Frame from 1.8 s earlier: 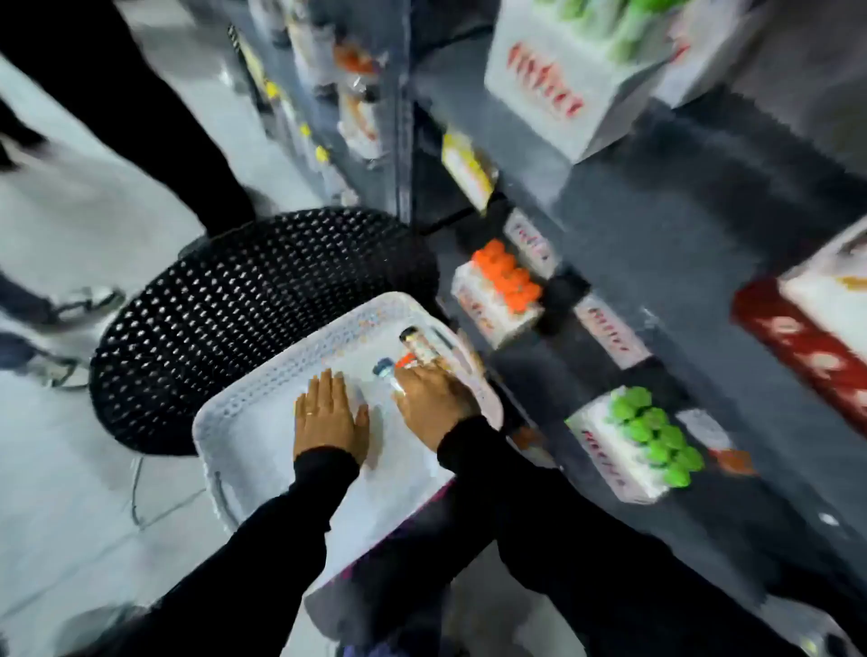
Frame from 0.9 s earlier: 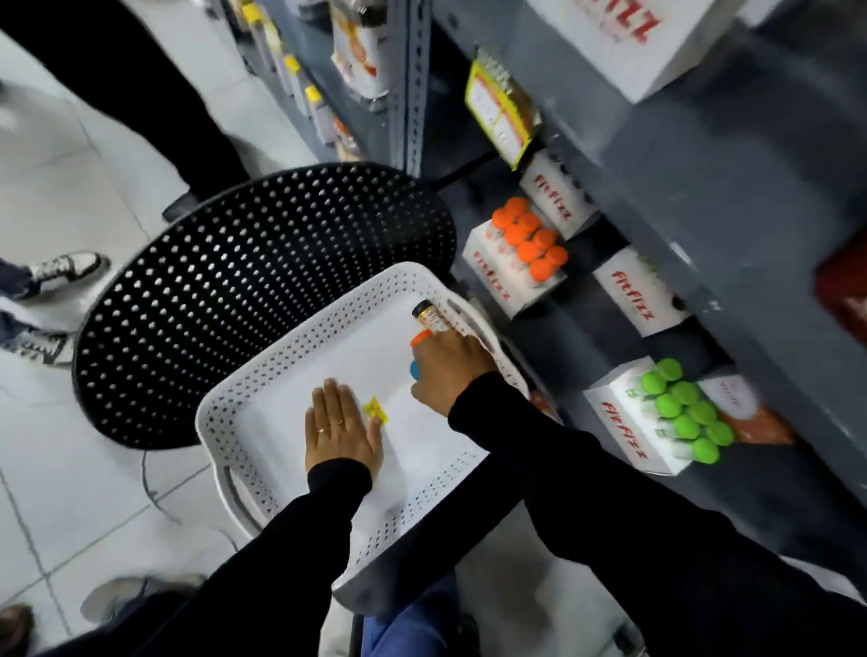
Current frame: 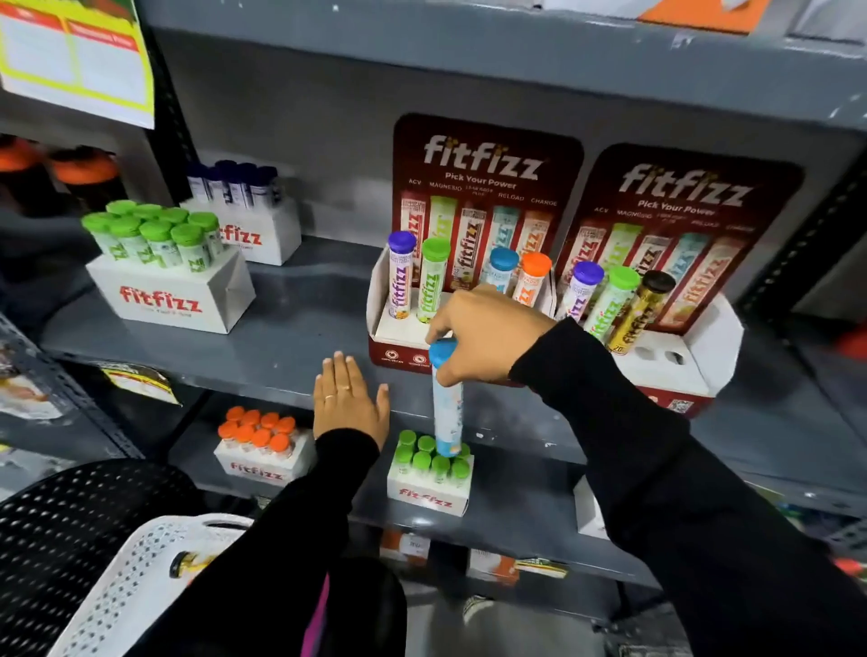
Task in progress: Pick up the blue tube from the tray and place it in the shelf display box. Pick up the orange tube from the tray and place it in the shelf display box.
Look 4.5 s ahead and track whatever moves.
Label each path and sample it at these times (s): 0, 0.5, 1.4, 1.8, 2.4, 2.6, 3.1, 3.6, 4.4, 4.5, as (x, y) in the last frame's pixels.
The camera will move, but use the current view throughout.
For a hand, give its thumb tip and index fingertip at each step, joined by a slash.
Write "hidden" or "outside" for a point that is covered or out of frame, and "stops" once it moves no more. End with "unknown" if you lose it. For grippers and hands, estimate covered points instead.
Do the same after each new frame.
blue-capped fitfizz tube: (447, 400) (454, 387) (549, 367) (662, 331) (679, 313) stops
left hand: (384, 387)/(348, 370) (382, 387)/(349, 366) (380, 387)/(349, 368) (378, 390)/(349, 369) (382, 389)/(349, 378) (381, 389)/(349, 376) (381, 391)/(348, 377) (352, 418)/(321, 394) outside outside
right hand: (437, 371)/(437, 347) (454, 356)/(464, 353) (556, 340)/(543, 313) (703, 289)/(683, 263) (718, 291)/(705, 261) (702, 294)/(689, 265) (704, 301)/(690, 274) (402, 381)/(392, 387) (186, 583)/(181, 575) (185, 600)/(173, 578)

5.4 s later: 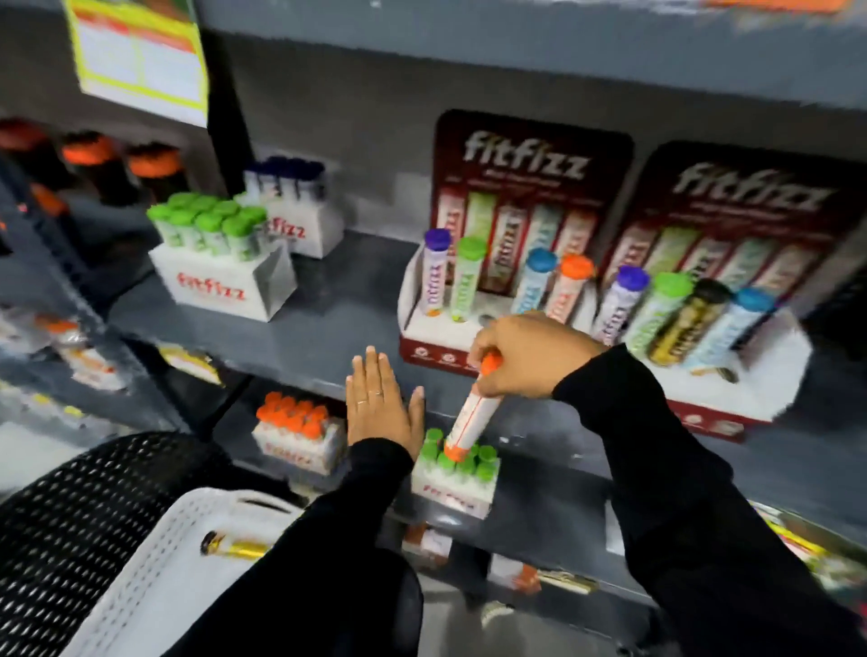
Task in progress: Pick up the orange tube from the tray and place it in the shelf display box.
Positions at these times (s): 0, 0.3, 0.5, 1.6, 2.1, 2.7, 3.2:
orange-capped fitfizz tube: (474, 409) (588, 421) (618, 439) (805, 360) (835, 338) (822, 337) (808, 344)
left hand: (417, 392)/(381, 369) (453, 401)/(411, 393) (456, 391)/(414, 396) (446, 402)/(412, 374) stops
right hand: (474, 386)/(473, 380) (573, 396)/(554, 372) (585, 392)/(586, 392) (810, 311)/(784, 282) (834, 321)/(821, 290) (823, 316)/(817, 289) (804, 330)/(784, 302)

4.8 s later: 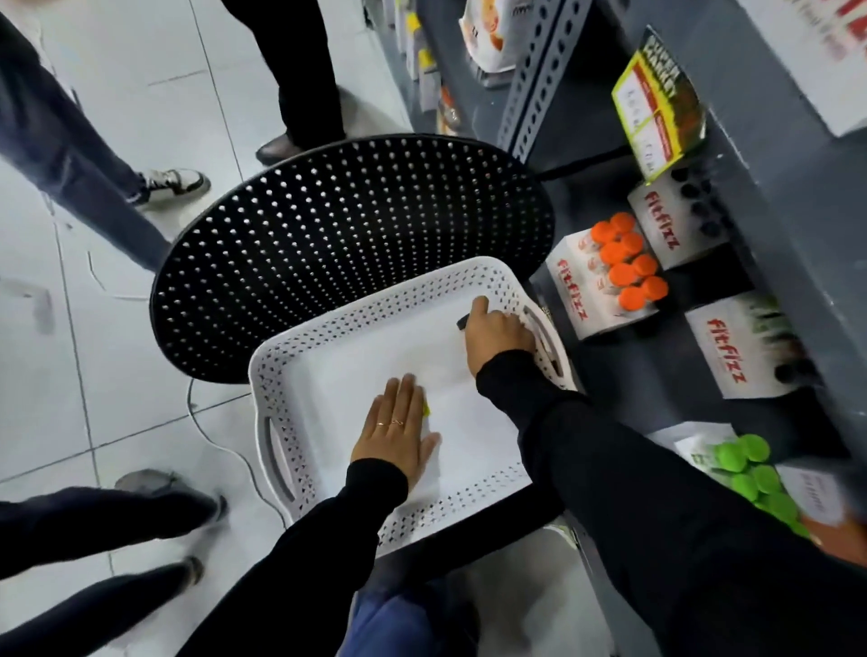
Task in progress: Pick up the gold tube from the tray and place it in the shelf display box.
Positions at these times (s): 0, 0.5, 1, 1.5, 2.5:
gold fitfizz tube with black cap: (465, 322) (578, 395) outside hidden hidden
left hand: (429, 424)/(403, 405) (445, 410)/(428, 377) outside outside outside
right hand: (486, 330)/(488, 302) (572, 366)/(589, 362) outside unknown

